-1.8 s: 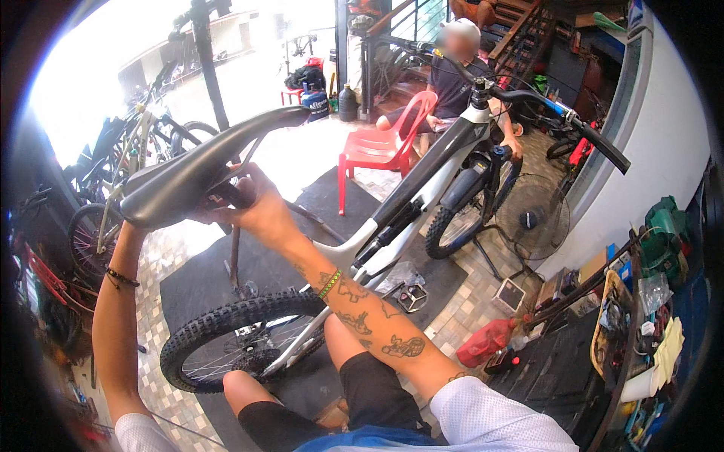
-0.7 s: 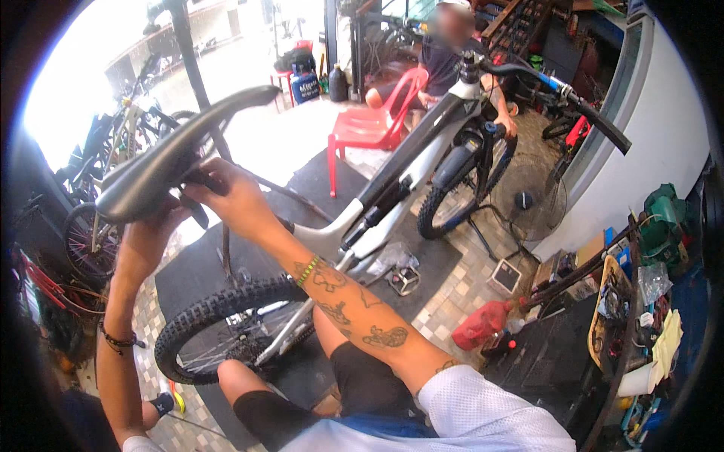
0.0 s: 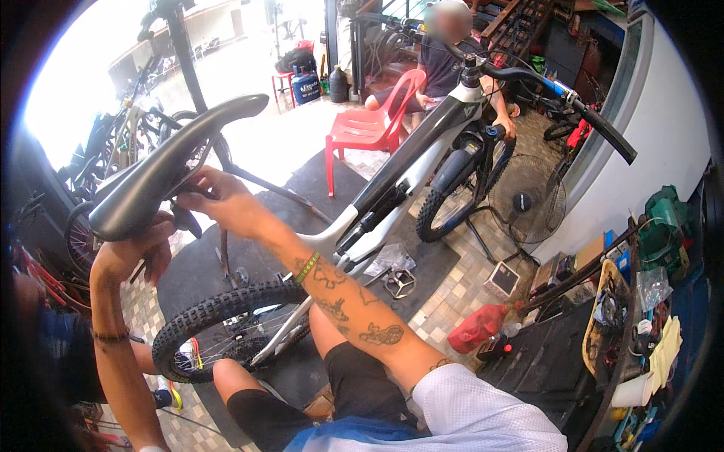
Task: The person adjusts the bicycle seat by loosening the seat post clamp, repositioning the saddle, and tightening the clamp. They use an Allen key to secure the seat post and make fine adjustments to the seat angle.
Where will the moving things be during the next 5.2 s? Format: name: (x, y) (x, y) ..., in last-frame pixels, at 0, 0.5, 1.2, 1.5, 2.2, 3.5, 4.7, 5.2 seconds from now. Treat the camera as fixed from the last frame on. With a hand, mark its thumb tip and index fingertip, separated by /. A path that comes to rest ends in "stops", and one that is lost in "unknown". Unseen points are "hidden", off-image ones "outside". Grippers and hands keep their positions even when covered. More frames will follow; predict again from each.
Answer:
white and black mountain bike: (351, 224) (350, 219) (340, 229) (344, 229) (315, 241) (341, 233) stops
Allen key: (138, 271) (147, 255) (191, 258) (208, 259) (256, 287) hidden hidden hidden
left hand: (167, 223)/(176, 230) (177, 214)/(191, 200) (191, 211)/(175, 198) (209, 202)/(203, 188) (217, 232)/(212, 241) (178, 180)/(181, 166) (182, 173)/(189, 156) (179, 184)/(189, 166)
right hand: (184, 201)/(186, 186) (221, 212)/(238, 226) (229, 209)/(244, 227) (241, 206)/(250, 202) (239, 292)/(233, 269) (223, 169)/(227, 156) (237, 129)/(286, 111) (244, 131)/(273, 113)

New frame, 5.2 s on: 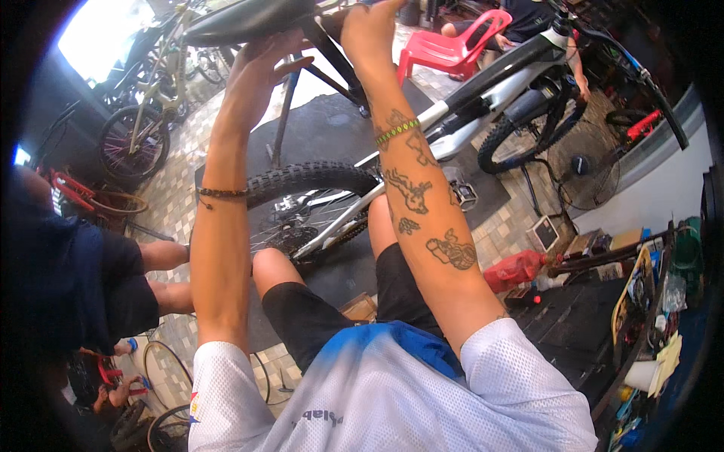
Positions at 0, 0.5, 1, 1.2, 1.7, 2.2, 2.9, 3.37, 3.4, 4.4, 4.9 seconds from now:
white and black mountain bike: (441, 119) (434, 110) (441, 25) (464, 17) (482, 75) (492, 93) (485, 110) (497, 111) (497, 111) (495, 127) (489, 121)
Allen key: hidden hidden (413, 227) (410, 224) (463, 279) (579, 418) hidden hidden hidden hidden hidden
left hand: (285, 34)/(297, 22) outside (300, 9)/outside (294, 13)/outside (342, 20)/(336, 7) (377, 17)/(359, 16) (365, 30)/(359, 28) (425, 47)/(412, 41) (427, 48)/(414, 41) (410, 58)/(396, 52) (394, 45)/(381, 42)
right hand: (358, 6)/outside (431, 85)/(419, 90) (407, 222)/(391, 231) (403, 219)/(385, 230) (505, 232)/(490, 243) (574, 422)/(591, 424) unknown

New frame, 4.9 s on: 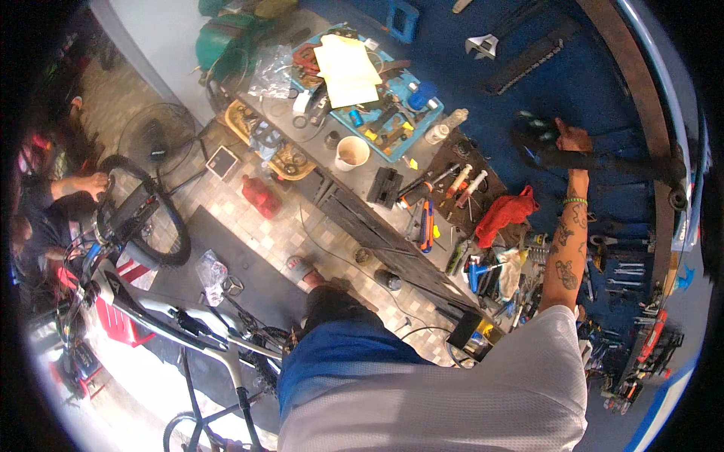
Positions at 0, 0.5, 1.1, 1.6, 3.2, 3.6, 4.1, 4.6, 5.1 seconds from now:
white and black mountain bike: (204, 337) (202, 356) (209, 356) (215, 346) (191, 355) (186, 362) (173, 371) (177, 388) (181, 404)
bike repair stand: (195, 429) (195, 429) outside outside outside outside stops
left hand: (218, 411)/(210, 412) (235, 441)/(225, 444) outside outside outside outside outside/(301, 450) outside outside
right hand: (555, 125)/(558, 127) (413, 211)/(408, 209) (143, 200)/(139, 172) (152, 177)/(136, 159) (144, 199)/(122, 175) (135, 206)/(104, 171) (128, 206)/(108, 195) (130, 205)/(110, 192) (126, 205)/(95, 187)

